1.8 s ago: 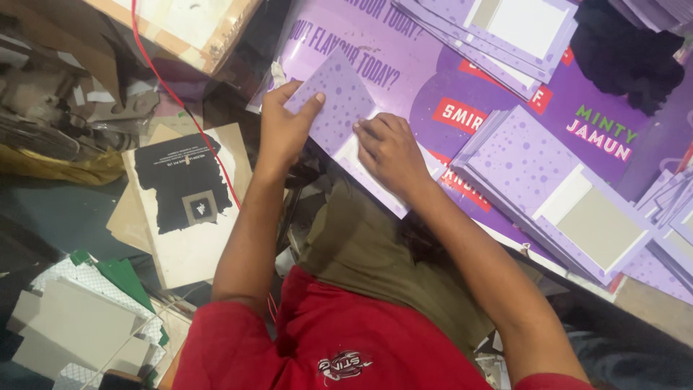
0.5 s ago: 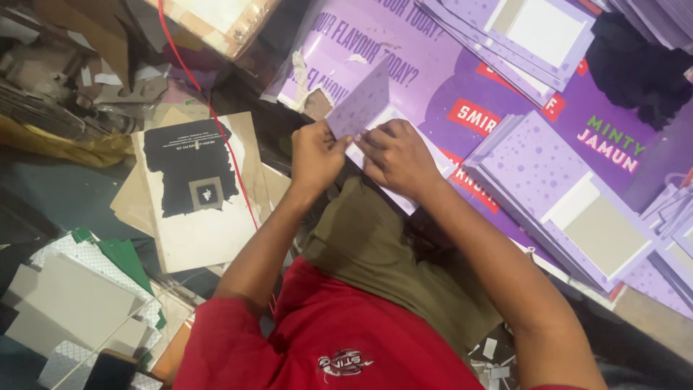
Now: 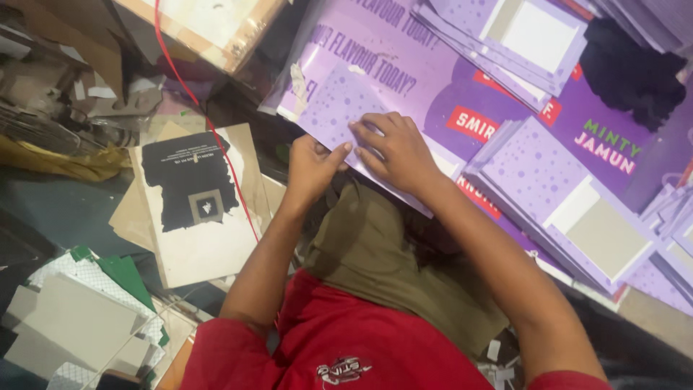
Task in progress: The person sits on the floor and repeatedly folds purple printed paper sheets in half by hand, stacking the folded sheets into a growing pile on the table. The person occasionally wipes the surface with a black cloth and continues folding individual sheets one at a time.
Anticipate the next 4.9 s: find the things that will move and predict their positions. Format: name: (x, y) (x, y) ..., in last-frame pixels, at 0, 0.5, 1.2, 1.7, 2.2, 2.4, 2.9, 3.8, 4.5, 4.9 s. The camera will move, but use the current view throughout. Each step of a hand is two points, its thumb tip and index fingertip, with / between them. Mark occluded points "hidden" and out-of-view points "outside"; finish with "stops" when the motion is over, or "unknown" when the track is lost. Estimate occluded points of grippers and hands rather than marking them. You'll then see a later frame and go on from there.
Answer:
purple dotted sheet with white panel: (377, 139) (375, 140) (378, 143) (381, 155) (375, 156) (374, 157) (373, 153) (375, 147) (380, 150) (386, 152)
left hand: (344, 145)/(339, 133) (339, 117)/(330, 95) (323, 102)/(325, 95) (330, 127)/(312, 124) (328, 119)/(307, 125) (330, 120)/(309, 124) (328, 119)/(308, 124) (328, 119)/(311, 117) stops
right hand: (360, 158)/(353, 131) (351, 162)/(347, 123) (351, 162)/(349, 121) (350, 164)/(349, 125) (350, 158)/(345, 127) (350, 150)/(351, 124) (346, 136)/(349, 114) (329, 189)/(323, 171) (330, 176)/(321, 156) (336, 150)/(334, 136)

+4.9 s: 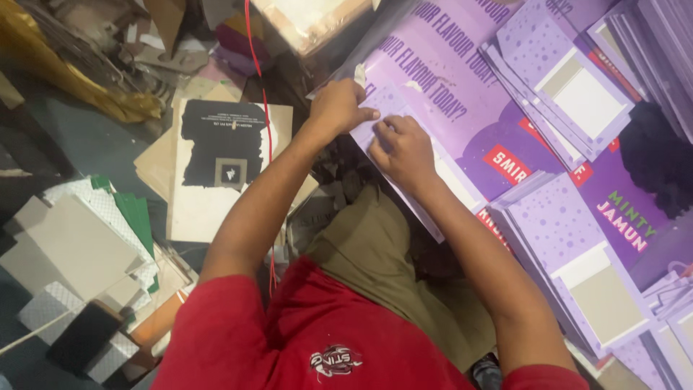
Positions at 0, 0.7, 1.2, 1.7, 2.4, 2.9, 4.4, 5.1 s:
purple dotted sheet with white panel: (420, 160) (424, 175) (468, 44) (558, 51) stops
purple dotted sheet with grey panel: (576, 260) (576, 260) (576, 260) (619, 257) (455, 164) (443, 163) (448, 151) (466, 172)
left hand: (375, 120)/(360, 110) (377, 132)/(377, 126) (410, 33)/(404, 17) (570, 174)/(565, 135) (420, 113)/(426, 91) (408, 113)/(413, 89) (433, 99)/(451, 74) (438, 149)/(453, 132)
right hand: (376, 147)/(378, 133) (380, 146)/(389, 136) (467, 240)/(482, 227) (618, 299)/(680, 326) (544, 244)/(567, 228) (425, 173)/(430, 155) (424, 164)/(428, 149) (447, 144)/(453, 138)

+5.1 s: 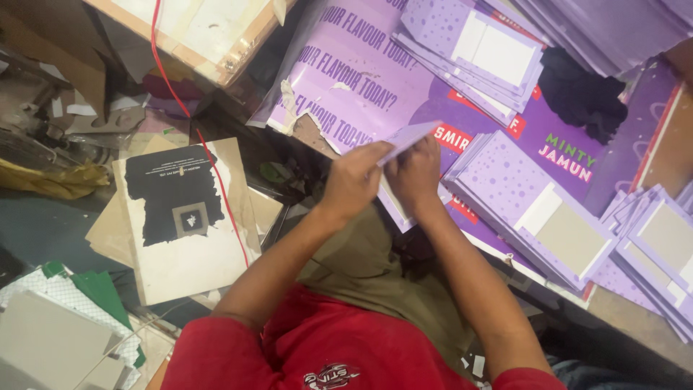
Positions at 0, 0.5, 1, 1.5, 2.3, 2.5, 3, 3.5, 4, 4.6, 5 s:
purple dotted sheet with grey panel: (409, 173) (386, 157) (385, 150) (384, 156) (394, 166) (395, 164) (385, 174) outside (470, 39) stops
purple dotted sheet with grey panel: (537, 209) (537, 209) (537, 209) (537, 209) (537, 209) (537, 209) (537, 209) (537, 209) (545, 213) (459, 163) (393, 155)
left hand: (377, 157)/(386, 139) (342, 121)/(331, 95) (339, 106)/(331, 89) (343, 107)/(334, 89) (343, 115)/(347, 109) (345, 114)/(344, 107) (338, 125)/(333, 108) outside (487, 169)/(469, 147) (403, 126)/(405, 109) (342, 108)/(341, 86)
right hand: (389, 150)/(393, 143) (359, 150)/(354, 133) (359, 127)/(361, 112) (356, 134)/(357, 118) (372, 117)/(386, 100) (373, 116)/(385, 101) (385, 138)/(393, 119) (560, 228)/(601, 225) (563, 250)/(619, 265) (590, 245)/(610, 240) (366, 163)/(366, 147)

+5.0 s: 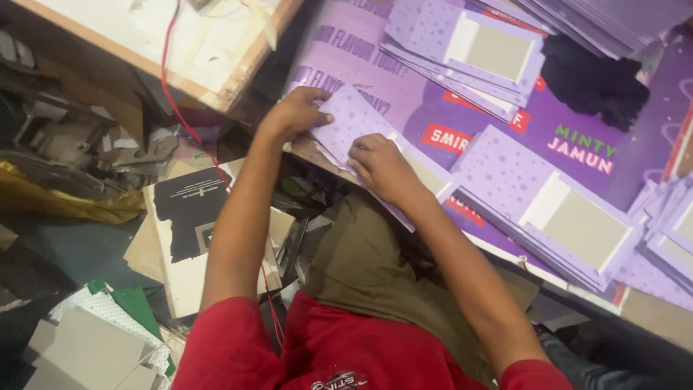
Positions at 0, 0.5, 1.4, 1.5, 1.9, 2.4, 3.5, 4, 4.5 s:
purple dotted sheet with grey panel: (381, 157) (345, 145) (333, 135) (334, 134) (334, 136) (327, 145) (318, 140) (340, 153) (337, 151)
left hand: (329, 117)/(327, 96) (309, 104)/(306, 77) (297, 101)/(296, 75) (297, 99)/(295, 73) (298, 102)/(294, 78) (294, 109)/(288, 87) (294, 100)/(293, 81) (323, 125)/(325, 115) (293, 112)/(281, 102)
right hand: (351, 168)/(349, 152) (344, 150)/(340, 139) (350, 135)/(352, 114) (349, 134)/(352, 113) (359, 135)/(355, 121) (352, 140)/(348, 125) (349, 134)/(344, 116) (348, 130)/(344, 115) (322, 144)/(313, 130)

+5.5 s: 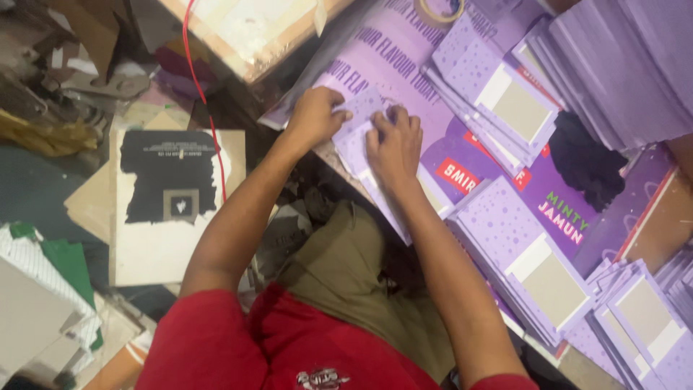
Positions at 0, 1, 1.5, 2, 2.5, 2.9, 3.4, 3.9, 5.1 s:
purple dotted sheet with grey panel: (390, 168) (396, 174) (395, 63) (520, 69) (506, 83) stops
purple dotted sheet with grey panel: (525, 255) (525, 255) (525, 255) (525, 255) (513, 214) (515, 206) (403, 146) (369, 145) (360, 134)
left hand: (349, 115)/(344, 101) (352, 126)/(352, 118) (339, 40)/(331, 39) (509, 95)/(504, 58) (479, 179)/(480, 160) (468, 172)/(467, 150) (374, 100)/(380, 78) (336, 98)/(336, 65) (339, 83)/(337, 57)
right hand: (372, 132)/(374, 116) (373, 127)/(377, 118) (427, 205)/(444, 187) (528, 276)/(565, 277) (515, 276)/(547, 270) (495, 238)/(518, 221) (424, 187)/(426, 163) (347, 173)/(357, 146) (360, 145)/(376, 123)

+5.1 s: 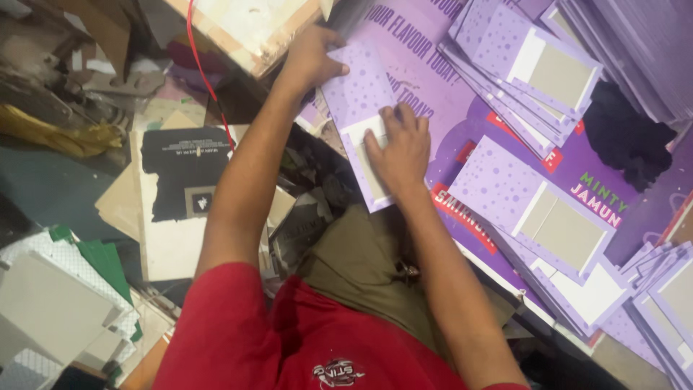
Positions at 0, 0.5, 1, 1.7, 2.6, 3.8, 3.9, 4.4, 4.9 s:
purple dotted sheet with grey panel: (367, 124) (365, 124) (363, 120) (368, 115) (378, 119) (371, 114) (369, 118) (372, 93) (382, 158)
left hand: (343, 69)/(339, 41) (353, 66)/(346, 46) (337, 60)/(326, 41) (356, 92)/(353, 67) (346, 93)/(346, 80) (339, 84)/(335, 70) (341, 86)/(337, 68) (345, 56)/(343, 51) (365, 108)/(362, 98)
right hand: (366, 136)/(383, 111) (375, 131)/(389, 111) (372, 131)/(383, 106) (375, 126)/(389, 102) (349, 146)/(347, 127) (343, 151)/(340, 124) (343, 151)/(340, 124) (356, 146)/(355, 115) (373, 126)/(378, 107)

